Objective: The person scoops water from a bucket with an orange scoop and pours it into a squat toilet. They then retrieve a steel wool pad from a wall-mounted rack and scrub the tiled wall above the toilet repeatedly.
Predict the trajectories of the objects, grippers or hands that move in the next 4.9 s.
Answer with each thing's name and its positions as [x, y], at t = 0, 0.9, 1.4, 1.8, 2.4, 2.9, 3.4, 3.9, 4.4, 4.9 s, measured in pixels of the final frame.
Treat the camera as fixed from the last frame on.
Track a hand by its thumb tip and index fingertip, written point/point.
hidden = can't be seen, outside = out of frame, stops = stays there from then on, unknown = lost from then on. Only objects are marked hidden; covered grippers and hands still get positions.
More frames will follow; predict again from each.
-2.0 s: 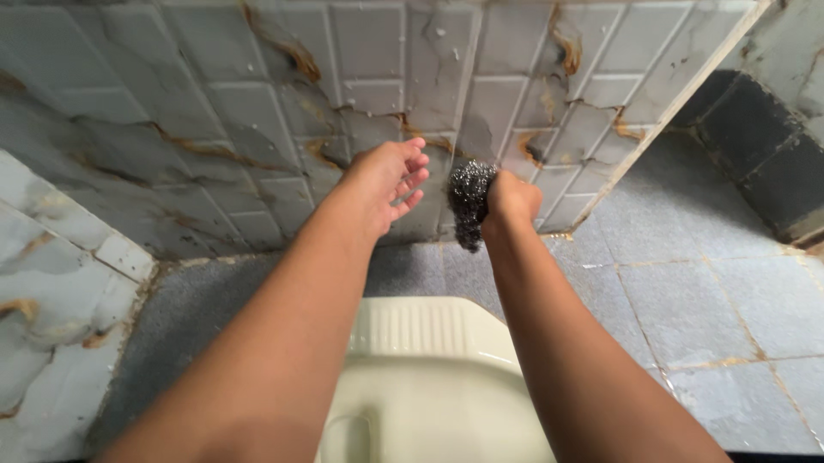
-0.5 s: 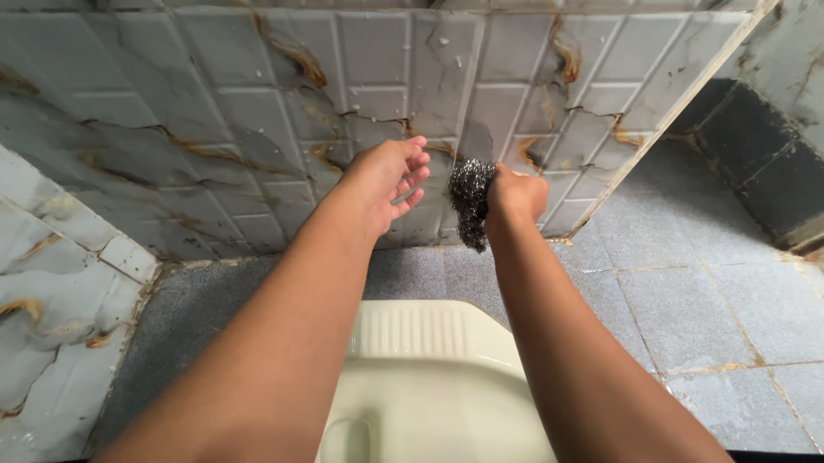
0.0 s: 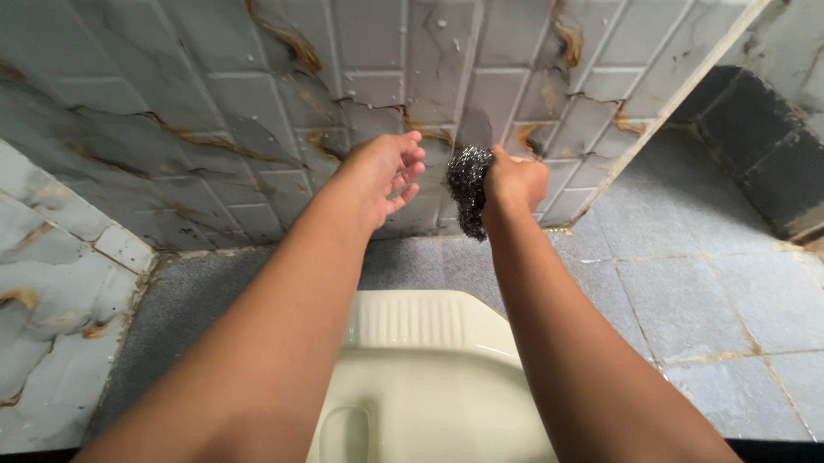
steel wool pad: [469, 183] [470, 197] [461, 180] [465, 173] [470, 191] [471, 186] [484, 179] [490, 162] stops
left hand: [415, 148]/[421, 137] [417, 144]/[424, 140] [416, 148]/[422, 137] [419, 144]/[426, 140] [420, 139]/[428, 136] [425, 137]/[431, 134] [431, 148]/[433, 148] [426, 147]/[431, 145] [425, 143]/[429, 144] [431, 142]/[436, 140]
right hand: [495, 149]/[500, 162] [495, 156]/[501, 175] [492, 143]/[493, 157] [495, 143]/[494, 154] [497, 153]/[497, 166] [506, 149]/[502, 158] [514, 143]/[509, 148] [519, 131]/[514, 142] [521, 127]/[518, 139] [515, 136]/[512, 148]

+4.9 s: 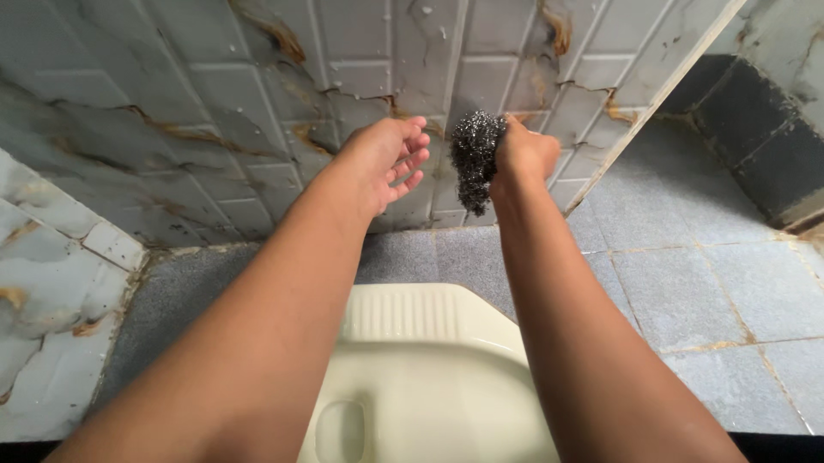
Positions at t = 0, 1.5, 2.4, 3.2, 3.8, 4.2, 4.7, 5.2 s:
steel wool pad: [476, 152] [471, 157] [456, 181] [466, 159] [463, 179] [461, 162] [445, 174] [453, 171]
left hand: [419, 132]/[424, 131] [414, 131]/[421, 131] [443, 168]/[442, 165] [408, 160]/[414, 162] [395, 165]/[403, 157] [391, 162]/[401, 155] stops
right hand: [505, 126]/[503, 138] [500, 125]/[501, 142] [484, 146]/[473, 162] [481, 140]/[501, 154] [446, 175]/[486, 172] [478, 148]/[490, 152] [469, 161]/[475, 165] [478, 148]/[477, 149]

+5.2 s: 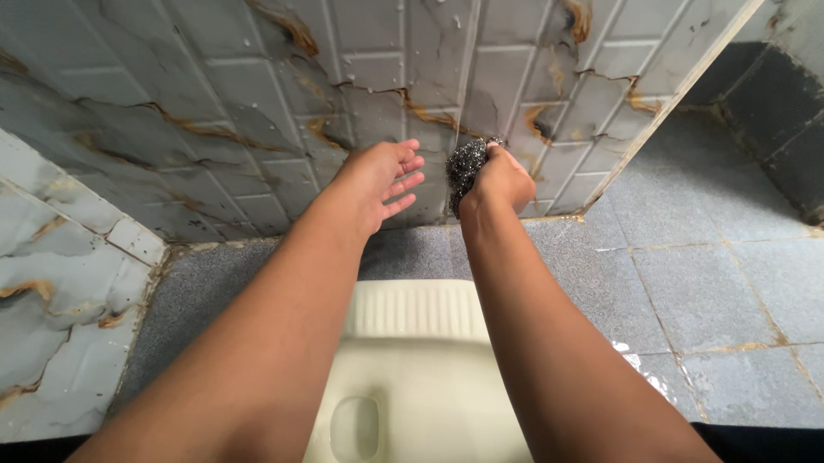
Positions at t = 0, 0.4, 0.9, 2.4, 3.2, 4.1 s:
steel wool pad: [467, 167] [481, 155] [490, 158] [483, 146] [473, 176] [447, 160]
left hand: [407, 153]/[417, 145] [413, 148]/[423, 140] [431, 148]/[440, 141] [416, 145]/[426, 136] [412, 139]/[423, 132] [416, 138]/[424, 138]
right hand: [493, 144]/[491, 144] [512, 133]/[509, 134] [517, 123]/[513, 135] [515, 122]/[518, 124] [504, 144]/[506, 150] [471, 124]/[478, 138]

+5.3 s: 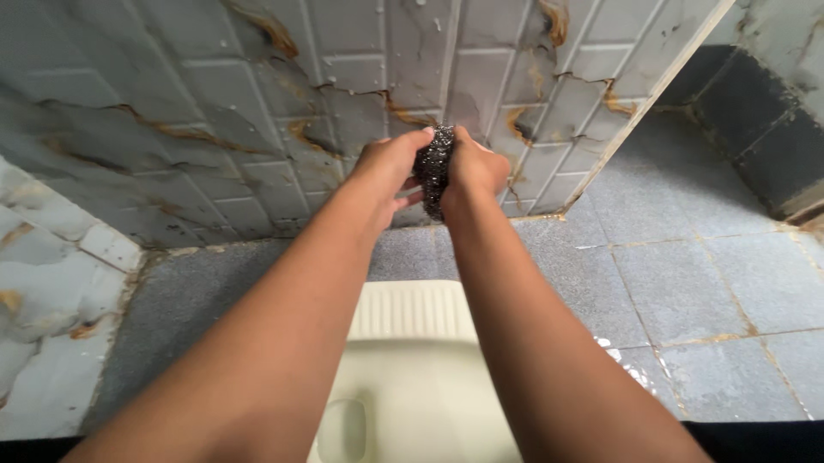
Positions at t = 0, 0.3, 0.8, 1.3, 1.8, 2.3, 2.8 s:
steel wool pad: [435, 165] [428, 159] [446, 185] [434, 147] [431, 158] [444, 167] [461, 179]
left hand: [427, 133]/[429, 145] [425, 135]/[420, 144] [431, 183]/[431, 178] [393, 151]/[402, 150] [371, 171]/[378, 159] stops
right hand: [457, 125]/[455, 136] [449, 124]/[455, 139] [464, 164]/[461, 177] [445, 141]/[462, 136] [428, 148]/[460, 164] [436, 154]/[474, 171] [446, 172]/[479, 181]

